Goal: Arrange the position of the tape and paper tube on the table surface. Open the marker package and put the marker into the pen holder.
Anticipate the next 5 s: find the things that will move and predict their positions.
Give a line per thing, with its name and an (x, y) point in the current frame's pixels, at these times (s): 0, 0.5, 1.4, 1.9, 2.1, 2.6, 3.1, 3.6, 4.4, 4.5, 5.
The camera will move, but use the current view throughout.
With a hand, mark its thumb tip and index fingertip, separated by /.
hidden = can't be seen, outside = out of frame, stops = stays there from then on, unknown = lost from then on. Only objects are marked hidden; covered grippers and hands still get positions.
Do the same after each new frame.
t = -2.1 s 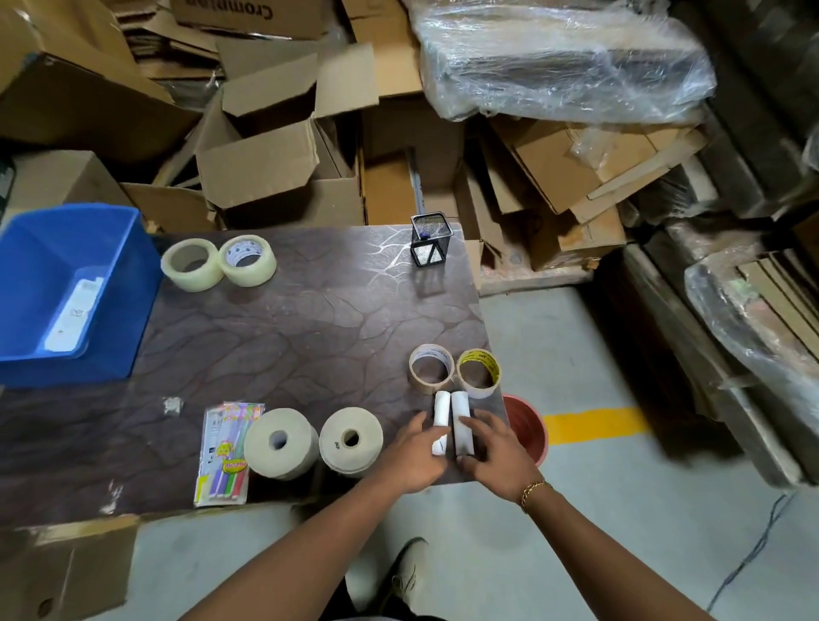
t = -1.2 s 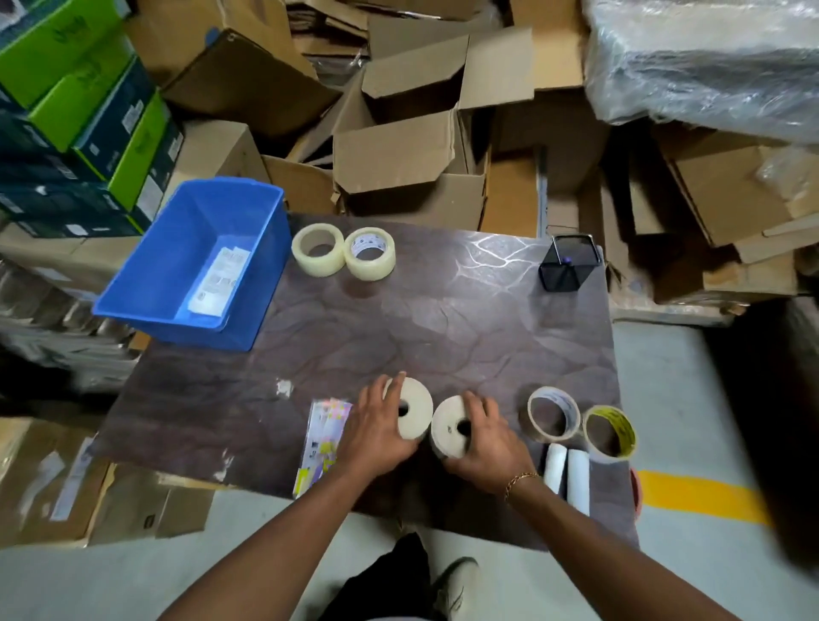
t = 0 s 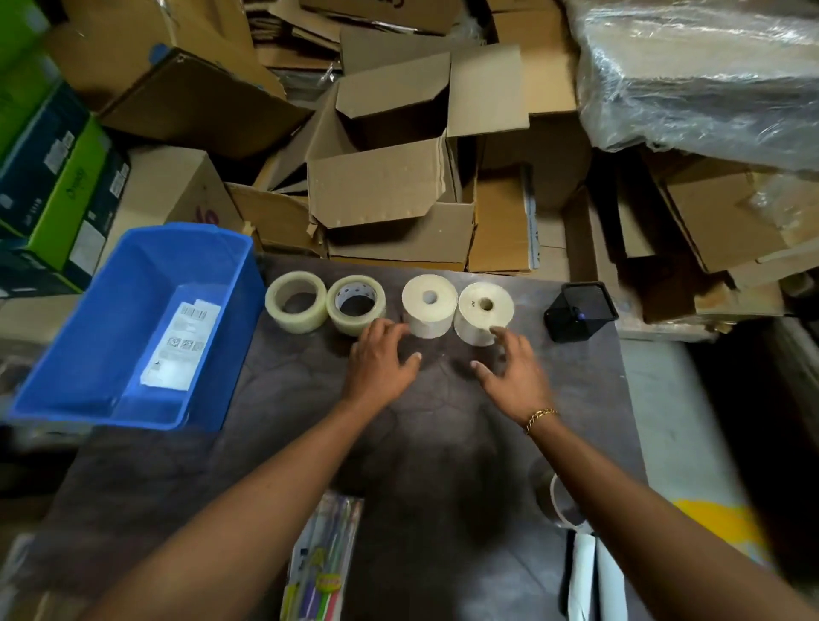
clear marker package with yellow top: (321, 560) (328, 551) (441, 447) (452, 455) (453, 442) (470, 362) (496, 363) (513, 398) (498, 494) (512, 501) (511, 489)
bunch of purple, green and red markers: (321, 569) (329, 557) (443, 447) (451, 475) (452, 465) (467, 389) (472, 451) (494, 478) (600, 619) outside (633, 533)
left hand: (417, 354)/(409, 329) (321, 565)/(326, 558) (389, 460)/(387, 466) (440, 497)/(450, 461) (447, 481)/(473, 445) (463, 411)/(497, 382) (489, 419)/(539, 396) (509, 444)/(548, 416) (483, 507)/(520, 502) (500, 522)/(531, 518) (587, 532)/(597, 576)
right hand: (472, 364)/(491, 332) (361, 604)/(360, 583) (448, 524)/(448, 500) (512, 512)/(496, 497) (469, 532)/(448, 495) (463, 510)/(447, 478) (467, 506)/(458, 447) (461, 494)/(465, 490) outside outside (636, 505)/(587, 521)

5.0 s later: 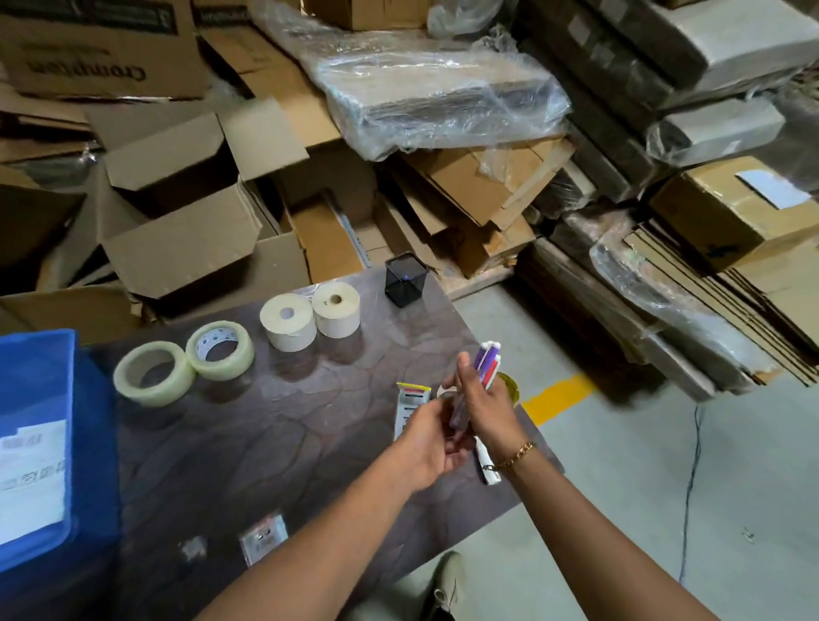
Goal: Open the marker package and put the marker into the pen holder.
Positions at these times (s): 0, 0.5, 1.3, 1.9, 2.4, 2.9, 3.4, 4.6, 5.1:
clear marker package with yellow top: (265, 542) hidden hidden hidden (273, 585) (292, 548) (327, 417) (329, 327) (359, 346)
bunch of purple, green and red markers: (477, 382) (453, 325) (411, 264) (418, 270) stops
bunch of orange and blue markers: (265, 539) hidden hidden hidden (264, 582) (283, 557) (315, 462) (342, 447) (385, 475)
left hand: (456, 400)/(469, 418) (430, 329)/(441, 337) (399, 250)/(402, 260) (367, 328)/(371, 328) (246, 563)/(252, 560) (293, 543)/(304, 545) (333, 434)/(348, 415) (337, 365)/(352, 328) (364, 384)/(378, 352)
right hand: (460, 353)/(446, 386) (445, 310)/(457, 313) (405, 258)/(415, 259) (421, 325)/(421, 320) (304, 587)/(302, 571) (337, 531)/(324, 521) (361, 450)/(351, 441) (352, 455)/(341, 435) (358, 430)/(363, 432)

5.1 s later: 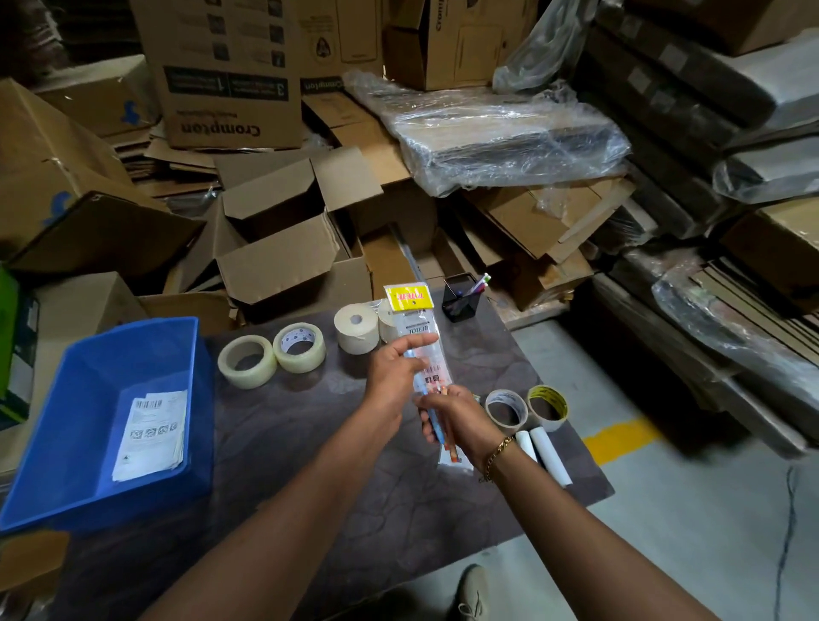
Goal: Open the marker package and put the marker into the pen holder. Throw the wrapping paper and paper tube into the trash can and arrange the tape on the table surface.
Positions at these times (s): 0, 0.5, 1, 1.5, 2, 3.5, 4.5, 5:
clear marker package with yellow top: (454, 455) (454, 455) (454, 455) (454, 455) (454, 455) (454, 455) (454, 455) (469, 423)
clear marker package with yellow top: (420, 339) (429, 389) (482, 448) (483, 448) (483, 448) (483, 448) (481, 449) (474, 481)
bunch of orange and blue markers: (442, 416) (482, 448) (560, 448) (515, 386) (516, 299) (468, 280) stops
white paper tube: (526, 447) (526, 447) (526, 447) (526, 447) (526, 447) (526, 447) (526, 447) (492, 471)
white paper tube: (550, 456) (550, 456) (550, 456) (550, 456) (550, 456) (550, 456) (550, 456) (505, 471)
left hand: (423, 368)/(438, 340) (433, 412)/(446, 390) (484, 446)/(484, 450) (479, 404)/(483, 412) (502, 314)/(511, 321) (455, 270)/(464, 282) (480, 451)/(445, 426) (500, 483)/(487, 469)
right hand: (416, 404)/(420, 407) (457, 455)/(471, 472) (533, 413)/(545, 454) (490, 358)/(482, 385) (501, 277)/(489, 299) (473, 251)/(471, 270) (567, 430)/(567, 442) (509, 475)/(506, 472)

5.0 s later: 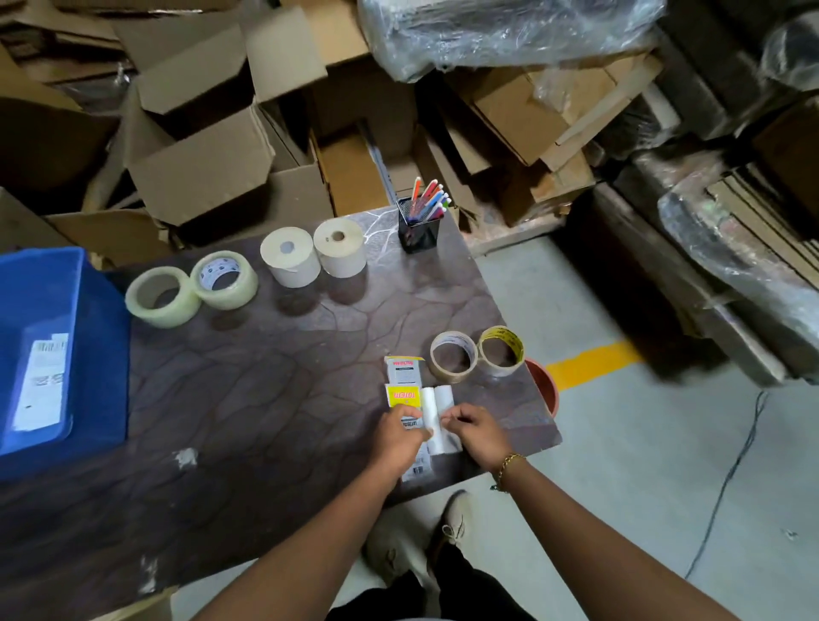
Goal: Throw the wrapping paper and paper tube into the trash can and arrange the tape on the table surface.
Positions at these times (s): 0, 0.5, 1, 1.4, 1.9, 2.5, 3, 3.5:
clear marker package with yellow top: (403, 374) (399, 349) (549, 222) (643, 254) (544, 347) (547, 358) hidden hidden
clear marker package with yellow top: (408, 431) (409, 410) (532, 298) (631, 316) (555, 378) (549, 366) hidden hidden
white paper tube: (431, 420) (418, 390) (541, 278) (626, 306) (550, 376) hidden hidden hidden
white paper tube: (448, 417) (436, 390) (556, 280) (634, 310) (557, 377) hidden hidden hidden
left hand: (435, 435)/(422, 421) (424, 391)/(411, 385) (563, 283)/(542, 272) (654, 305)/(635, 300) (560, 369)/(556, 371) (573, 371)/(549, 367) (533, 327)/(524, 303) (476, 371)/(445, 325)
right hand: (446, 427)/(441, 426) (430, 404)/(430, 399) (558, 290)/(554, 281) (645, 306)/(642, 304) (565, 374)/(558, 378) (575, 377)/(569, 371) (540, 344)/(534, 316) (507, 370)/(486, 326)

